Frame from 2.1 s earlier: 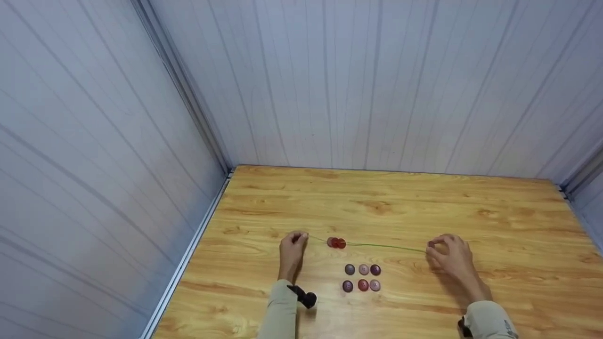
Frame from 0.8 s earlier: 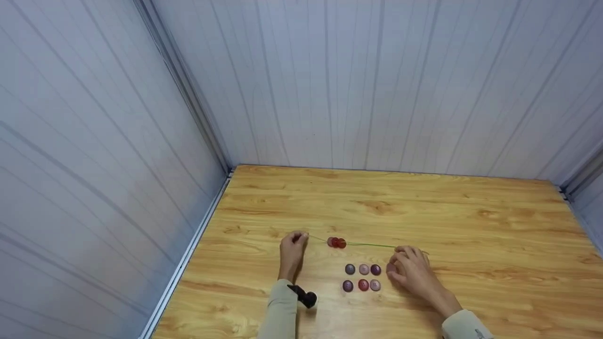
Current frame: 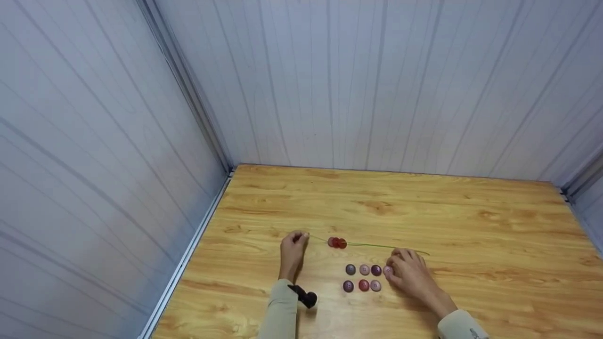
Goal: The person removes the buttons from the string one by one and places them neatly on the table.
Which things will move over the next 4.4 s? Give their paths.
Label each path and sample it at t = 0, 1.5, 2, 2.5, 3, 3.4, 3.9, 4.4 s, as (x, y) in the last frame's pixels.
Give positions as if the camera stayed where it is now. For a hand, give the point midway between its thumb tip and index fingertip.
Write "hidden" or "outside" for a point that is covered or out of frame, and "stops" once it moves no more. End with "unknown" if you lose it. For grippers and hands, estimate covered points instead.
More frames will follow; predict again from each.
red button: (342, 244) (342, 244) (342, 242) (345, 242) (359, 242) (372, 240) (390, 241) (404, 242)
green string: (367, 245) (388, 248) (380, 246) (383, 247) (350, 243) (362, 242) stops
right hand: (384, 268) (345, 242) (337, 242) (341, 242) (353, 242) (368, 240) (386, 241) (400, 241)

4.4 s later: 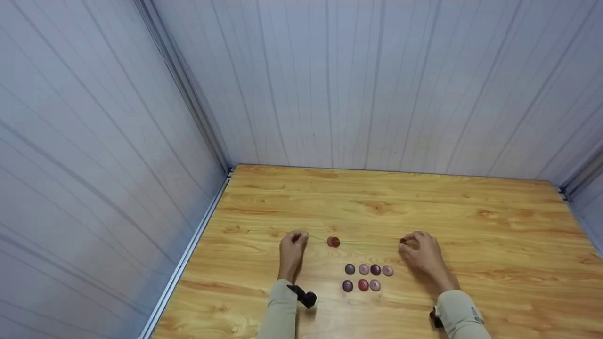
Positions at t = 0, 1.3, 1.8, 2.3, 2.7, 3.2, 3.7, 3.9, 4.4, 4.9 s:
red button: (403, 241) (432, 242) (427, 244) (415, 252) (404, 260) (393, 276) (389, 285) stops
right hand: (399, 241) (428, 241) (423, 243) (410, 251) (400, 260) (387, 277) (383, 285) (384, 287) (381, 280) (366, 257)

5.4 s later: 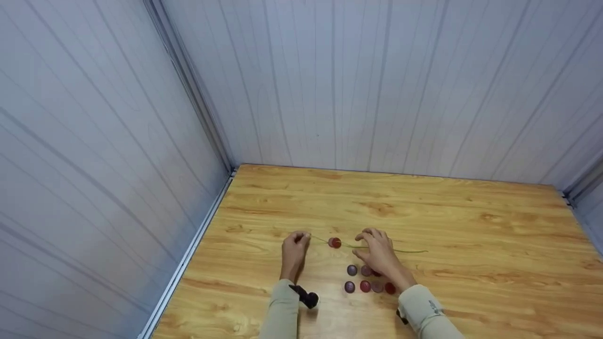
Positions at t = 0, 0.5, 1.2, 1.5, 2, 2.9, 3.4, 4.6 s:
red button: (336, 243) (336, 243) (337, 242) (336, 243) (344, 242) (375, 241) (391, 242) (424, 245)
green string: (360, 247) (382, 249) (373, 248) (373, 248) (384, 249) (364, 243) (366, 242) (369, 244)
right hand: (352, 244) (339, 243) (332, 241) (331, 241) (339, 241) (370, 241) (386, 240) (419, 243)

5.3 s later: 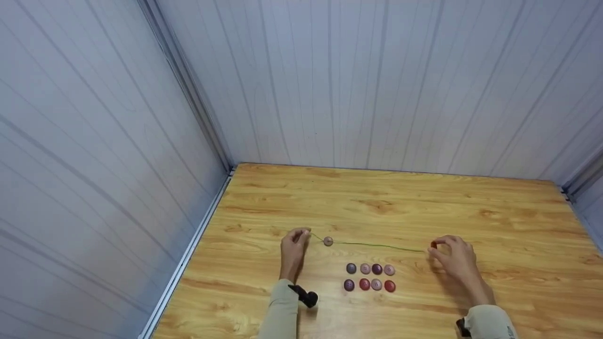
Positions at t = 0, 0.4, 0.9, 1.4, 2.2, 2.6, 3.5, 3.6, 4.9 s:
red button: (433, 245) (417, 258) (406, 267) (402, 270) hidden hidden (402, 270) stops
pink button: (328, 241) (328, 241) (328, 241) (328, 241) (328, 241) (328, 241) (327, 242) (327, 242) (356, 237)
green string: (367, 244) (367, 245) (367, 244) (367, 244) (361, 244) (356, 244) (366, 245) (366, 244) (348, 238)
right hand: (428, 244) (413, 258) (401, 267) (398, 268) (361, 246) (343, 242) (326, 238) (326, 238) (352, 237)

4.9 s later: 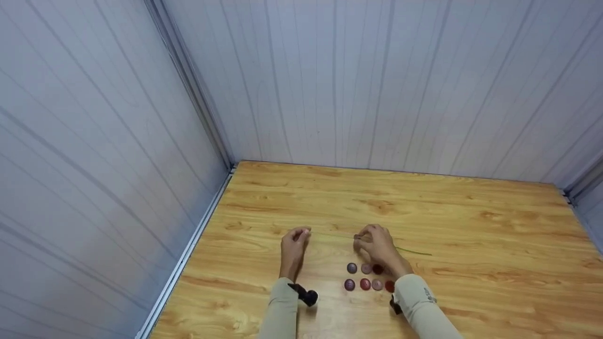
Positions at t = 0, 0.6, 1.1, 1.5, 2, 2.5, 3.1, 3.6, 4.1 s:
pink button: (358, 236) (378, 235) (398, 237) (413, 238) (423, 240) (433, 243) (440, 246) (417, 264) (406, 284)
green string: (349, 237) (363, 236) (366, 236) (366, 237) (368, 237) (368, 238) (367, 244) stops
right hand: (354, 237) (374, 236) (394, 238) (409, 239) (420, 240) (429, 242) (436, 247) (414, 264) (401, 282)

